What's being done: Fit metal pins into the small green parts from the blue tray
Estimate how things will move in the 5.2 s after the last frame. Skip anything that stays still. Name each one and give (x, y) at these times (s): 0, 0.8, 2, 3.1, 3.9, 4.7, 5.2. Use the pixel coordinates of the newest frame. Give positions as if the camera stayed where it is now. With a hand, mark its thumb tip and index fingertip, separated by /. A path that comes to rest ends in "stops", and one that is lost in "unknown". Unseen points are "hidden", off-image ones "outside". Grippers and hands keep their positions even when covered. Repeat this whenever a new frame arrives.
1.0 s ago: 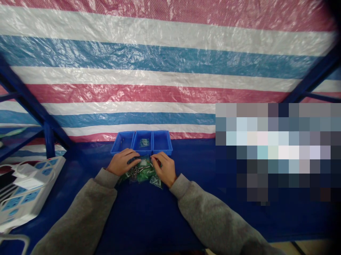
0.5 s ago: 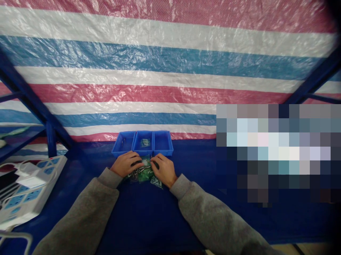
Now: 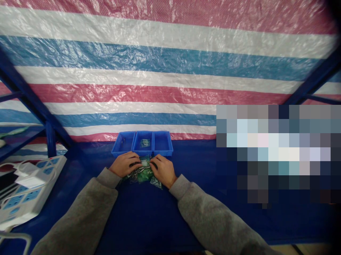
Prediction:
right hand: (151, 164)/(150, 164) (152, 162)/(150, 164) (154, 159)/(152, 160) (152, 161)/(148, 160) (153, 161)/(150, 162) (153, 161)/(153, 170) (152, 162)/(149, 161)

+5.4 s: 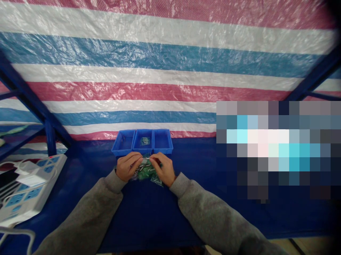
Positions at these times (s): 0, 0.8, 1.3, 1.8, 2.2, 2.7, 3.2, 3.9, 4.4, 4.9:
left hand: (141, 160)/(144, 159) (136, 154)/(139, 153) (136, 154)/(139, 153) (141, 157)/(145, 154) (140, 157)/(142, 155) (143, 159)/(143, 156) (142, 160)/(143, 159) (141, 159)/(144, 155) (141, 159)/(142, 161) (141, 159)/(143, 157)
right hand: (152, 160)/(149, 160) (154, 158)/(151, 160) (154, 158)/(151, 160) (157, 156)/(154, 157) (150, 162)/(147, 160) (154, 157)/(151, 159) (152, 160)/(150, 158) (151, 161)/(148, 163) (151, 161)/(148, 161) (153, 159)/(150, 162)

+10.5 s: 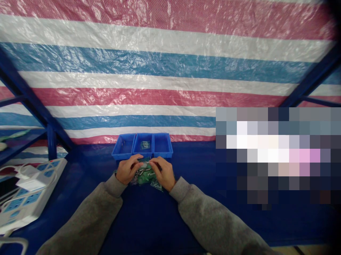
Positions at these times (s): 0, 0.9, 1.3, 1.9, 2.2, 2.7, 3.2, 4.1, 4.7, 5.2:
small metal pin: hidden hidden hidden hidden (142, 160) (143, 157) (145, 160) (131, 148) (125, 150) (125, 150)
left hand: (142, 163)/(143, 158) (142, 166)/(145, 163) (136, 162)/(139, 159) (136, 161)/(139, 160) (139, 162)/(142, 159) (137, 161)/(143, 157) (140, 164)/(143, 160) (131, 152)/(133, 148) (146, 175)/(142, 169) (139, 185)/(142, 163)
right hand: (152, 164)/(149, 164) (152, 164)/(150, 169) (152, 164)/(153, 171) (153, 164)/(154, 172) (154, 164)/(153, 171) (155, 163)/(150, 161) (152, 165)/(149, 162) (155, 162)/(150, 161) (156, 161)/(153, 161) (159, 180)/(162, 166)

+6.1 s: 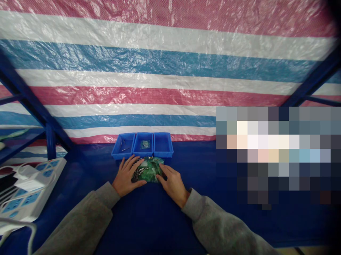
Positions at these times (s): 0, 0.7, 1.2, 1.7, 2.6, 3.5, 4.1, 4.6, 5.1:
small clear bag of green parts: (157, 175) (159, 176) (149, 159) (148, 159) (148, 161) (146, 158) (148, 165) (147, 161) (148, 165)
left hand: (145, 182)/(144, 160) (144, 170)/(143, 156) (146, 158)/(146, 157) (144, 158)/(143, 154) (146, 163)/(146, 164) (144, 161)/(143, 153) (145, 162)/(146, 160) (144, 159)/(141, 153) (146, 163)/(147, 160)
right hand: (158, 175)/(157, 164) (161, 163)/(158, 163) (154, 154)/(154, 154) (156, 160)/(151, 154) (153, 163)/(150, 159) (155, 163)/(149, 158) (154, 163)/(151, 159) stops

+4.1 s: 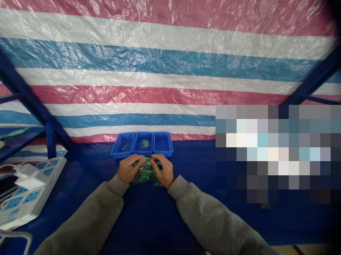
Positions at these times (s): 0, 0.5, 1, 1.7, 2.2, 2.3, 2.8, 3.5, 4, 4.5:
left hand: (144, 161)/(145, 159) (143, 158)/(141, 152) (145, 162)/(146, 159) (144, 160)/(143, 154) (141, 160)/(145, 158) (145, 162)/(145, 159) (145, 161)/(143, 156) (144, 164)/(147, 159) (144, 160)/(144, 159) (144, 159)/(144, 163)

